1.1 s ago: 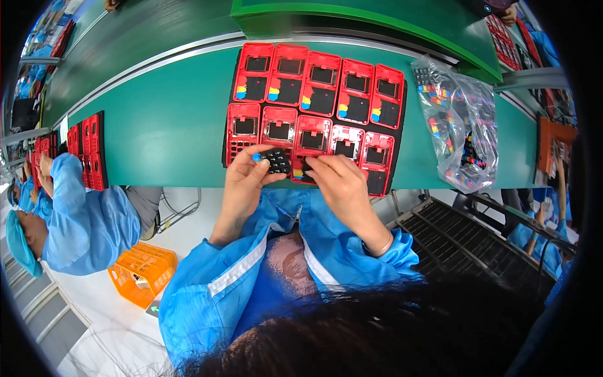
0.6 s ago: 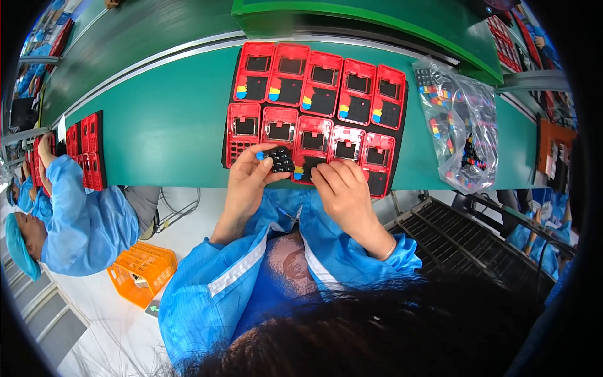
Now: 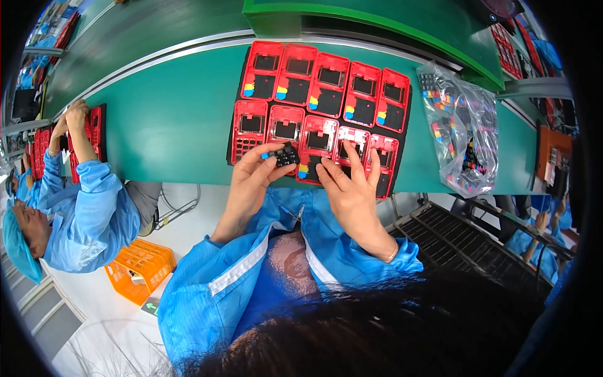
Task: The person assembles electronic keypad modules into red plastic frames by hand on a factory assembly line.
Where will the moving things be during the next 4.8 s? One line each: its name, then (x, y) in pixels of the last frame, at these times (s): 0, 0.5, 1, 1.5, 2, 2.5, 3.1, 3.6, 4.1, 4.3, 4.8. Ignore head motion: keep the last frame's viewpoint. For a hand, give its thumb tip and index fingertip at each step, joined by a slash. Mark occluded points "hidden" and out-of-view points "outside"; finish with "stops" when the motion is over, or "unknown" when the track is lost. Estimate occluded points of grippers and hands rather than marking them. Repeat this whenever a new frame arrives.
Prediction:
black keypad with colored buttons: (285, 157) (288, 158) (289, 158) (269, 159) (252, 161) (255, 160) (248, 164) (250, 153) stops
left hand: (271, 160)/(280, 144) (275, 160)/(283, 145) (273, 160)/(283, 145) (273, 166)/(288, 150) (246, 162)/(247, 146) (248, 161)/(251, 146) (245, 164)/(233, 136) (249, 149)/(243, 140) (249, 165)/(248, 146) (250, 170)/(248, 146) (251, 173)/(252, 147)
right hand: (329, 184)/(322, 170) (325, 191)/(324, 172) (318, 178)/(314, 160) (302, 180)/(292, 159) (290, 181)/(282, 168) (290, 185)/(281, 169) (264, 172)/(257, 154) (263, 182)/(254, 166) (264, 175)/(260, 153) (262, 174)/(256, 151) (273, 170)/(267, 144)

